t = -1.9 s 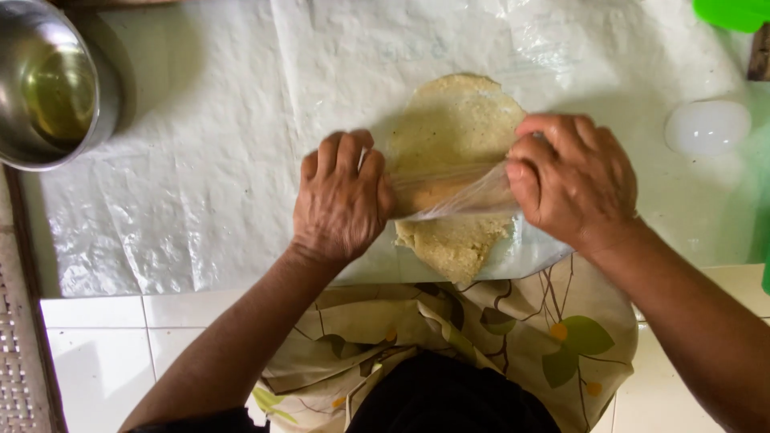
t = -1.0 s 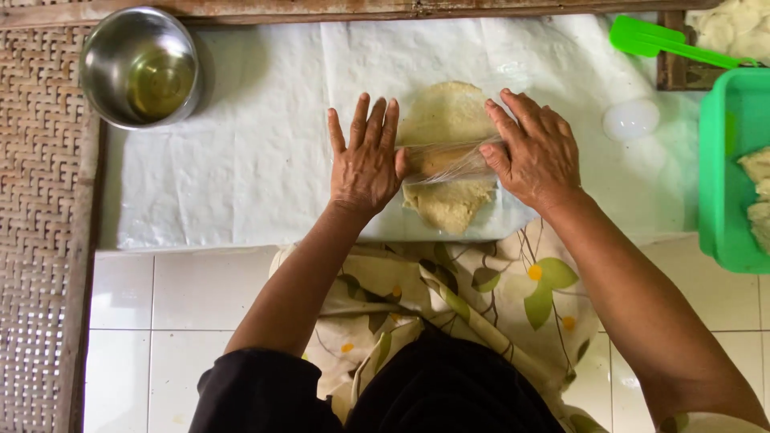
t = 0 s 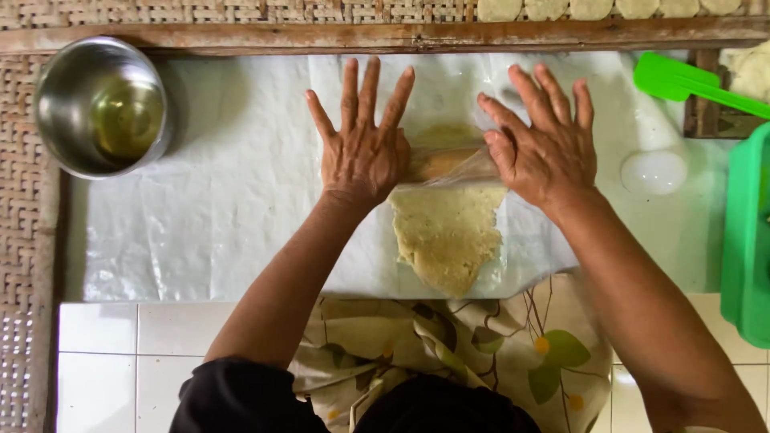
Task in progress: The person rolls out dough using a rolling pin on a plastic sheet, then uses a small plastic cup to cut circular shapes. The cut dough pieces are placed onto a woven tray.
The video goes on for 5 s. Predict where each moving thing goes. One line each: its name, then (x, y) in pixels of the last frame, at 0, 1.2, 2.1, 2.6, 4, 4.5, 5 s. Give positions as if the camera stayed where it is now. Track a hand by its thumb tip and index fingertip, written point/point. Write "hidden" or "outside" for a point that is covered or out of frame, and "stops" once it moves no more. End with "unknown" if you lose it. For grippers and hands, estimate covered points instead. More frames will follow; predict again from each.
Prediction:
plastic-wrapped wooden rolling pin: (452, 165) (451, 202) (455, 220) (461, 247) (454, 170) (456, 153) (458, 162)
left hand: (390, 137)/(405, 72) (407, 225)/(395, 182) (387, 193)/(403, 132) (420, 257)/(394, 204) (416, 127)/(407, 78) (411, 88)/(394, 60) (410, 108)/(384, 61)
right hand: (493, 130)/(488, 97) (495, 225)/(489, 174) (496, 185)/(500, 138) (499, 264)/(526, 203) (489, 117)/(499, 67) unknown

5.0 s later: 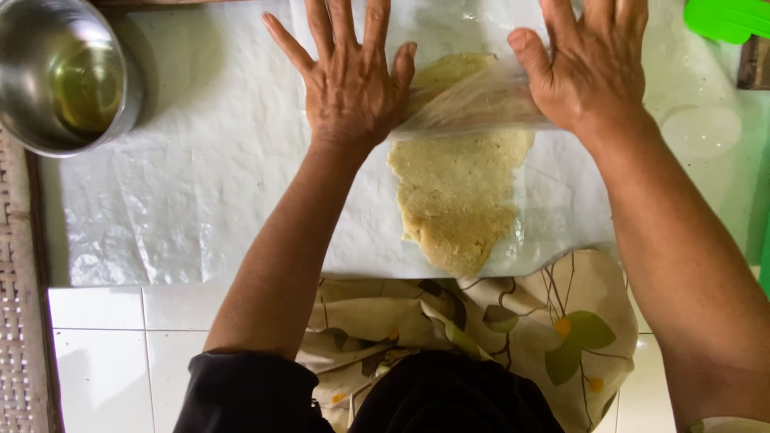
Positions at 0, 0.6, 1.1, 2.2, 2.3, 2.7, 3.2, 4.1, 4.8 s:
plastic-wrapped wooden rolling pin: (467, 111) (465, 166) (466, 226) (463, 145) (458, 149) (461, 205) (466, 160) (466, 95) (474, 180)
left hand: (409, 43)/outside (415, 175)/(379, 127) (395, 239)/(399, 196) (355, 114)/(366, 15) (347, 111)/(360, 13) (400, 193)/(375, 141) (407, 146)/(386, 86) (387, 65)/outside (427, 207)/(396, 146)
right hand: (518, 34)/outside (520, 164)/(535, 102) (536, 265)/(540, 205) (533, 67)/(524, 58) (522, 80)/(522, 65) (522, 189)/(520, 150) (523, 121)/(523, 73) (515, 33)/outside (506, 205)/(537, 141)

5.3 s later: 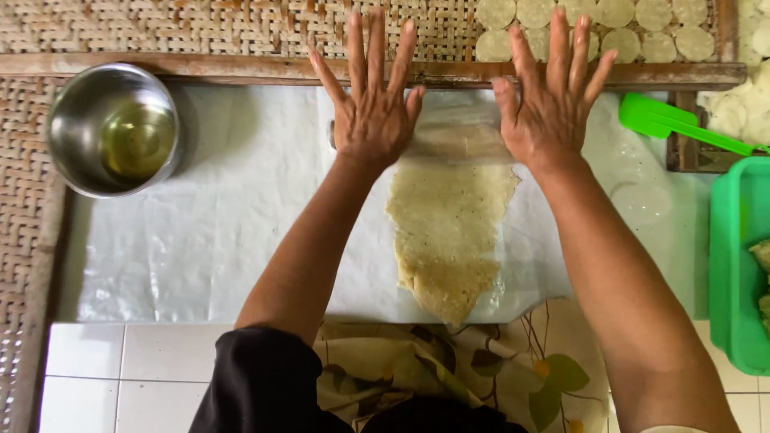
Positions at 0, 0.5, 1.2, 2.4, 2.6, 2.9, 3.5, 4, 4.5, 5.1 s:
plastic-wrapped wooden rolling pin: (455, 137) (456, 150) (460, 212) (440, 163) (445, 166) (442, 215) (455, 280) (451, 174) (455, 160) (452, 228)
left hand: (425, 85)/(407, 26) (427, 102)/(405, 47) (387, 226)/(404, 182) (362, 109)/(368, 47) (366, 112)/(365, 44) (381, 178)/(366, 123) (402, 307)/(377, 257) (404, 125)/(379, 72) (403, 75)/(383, 38) (410, 240)/(383, 191)
right hand: (500, 80)/(516, 23) (490, 104)/(510, 46) (511, 233)/(512, 187) (474, 103)/(478, 75) (480, 103)/(493, 59) (483, 183)/(498, 132) (490, 319)/(507, 261) (488, 133)/(502, 76) (489, 91)/(508, 58) (480, 235)/(504, 178)

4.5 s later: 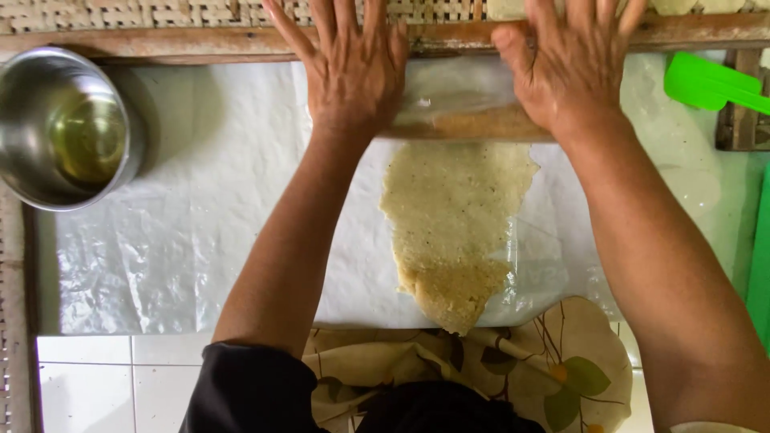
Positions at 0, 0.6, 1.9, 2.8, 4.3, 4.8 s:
plastic-wrapped wooden rolling pin: (462, 121) (459, 200) (451, 196) (448, 195) (453, 123) (470, 181)
left hand: (399, 19)/outside (413, 214)/(381, 162) (401, 214)/(411, 182) (401, 213)/(405, 189) (429, 141)/(411, 80) (425, 238)/(421, 189)
right hand: (505, 36)/outside (491, 208)/(519, 141) (472, 116)/(443, 97) (450, 154)/(458, 158) (495, 138)/(501, 78) (499, 234)/(524, 168)

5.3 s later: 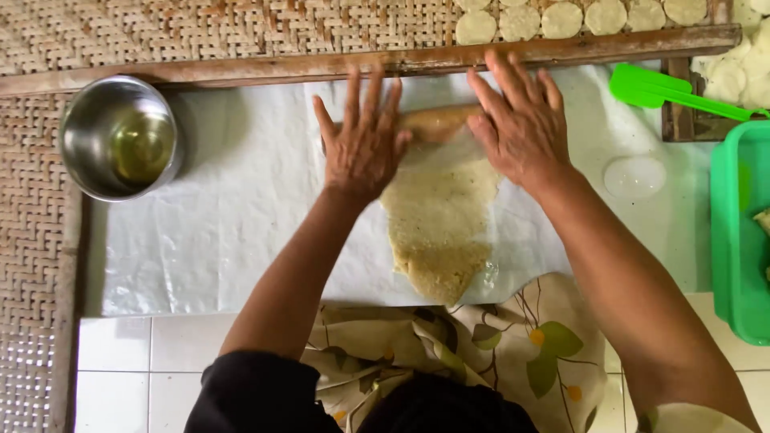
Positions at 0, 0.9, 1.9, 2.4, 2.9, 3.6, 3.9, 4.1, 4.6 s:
plastic-wrapped wooden rolling pin: (440, 124) (449, 268) (449, 245) (438, 256) (446, 275) (438, 236) (429, 184) (430, 153) (442, 161)
left hand: (405, 129)/(394, 82) (406, 288)/(399, 242) (402, 271)/(396, 224) (375, 270)/(371, 248) (378, 285)/(391, 258) (389, 254)/(396, 216) (391, 163)/(378, 115) (385, 102)/(375, 51) (397, 217)/(380, 172)
right hand: (473, 114)/(471, 70) (484, 284)/(492, 235) (494, 261)/(480, 215) (497, 269)/(490, 231) (502, 300)/(509, 267) (466, 258)/(476, 214) (460, 153)/(467, 123) (453, 99)/(464, 61) (459, 214)/(471, 162)

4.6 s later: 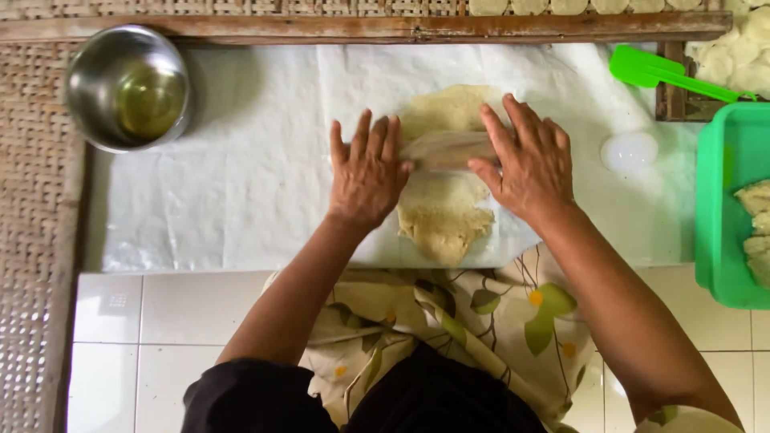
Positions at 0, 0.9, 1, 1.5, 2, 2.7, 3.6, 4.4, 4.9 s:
plastic-wrapped wooden rolling pin: (457, 106) (451, 91) (453, 89) (453, 105) (456, 142) (350, 200) (241, 192) (236, 168) (236, 168)
small translucent plastic cup: (629, 152) (629, 152) (629, 152) (629, 152) (629, 152) (629, 152) (629, 152) (613, 126) (463, 112)
left hand: (408, 164)/(392, 119) (416, 86)/(393, 34) (416, 89)/(398, 39) (415, 119)/(399, 66) (404, 170)/(410, 137) (321, 252)/(315, 204) (271, 231)/(206, 201) (309, 147)/(308, 136) (297, 143)/(278, 132)
right hand: (472, 159)/(486, 106) (477, 96)/(492, 62) (482, 88)/(494, 52) (480, 110)/(494, 63) (513, 160)/(497, 120) (410, 186)/(376, 162) (626, 244)/(639, 245) (588, 147)/(601, 100) (440, 129)/(419, 89)

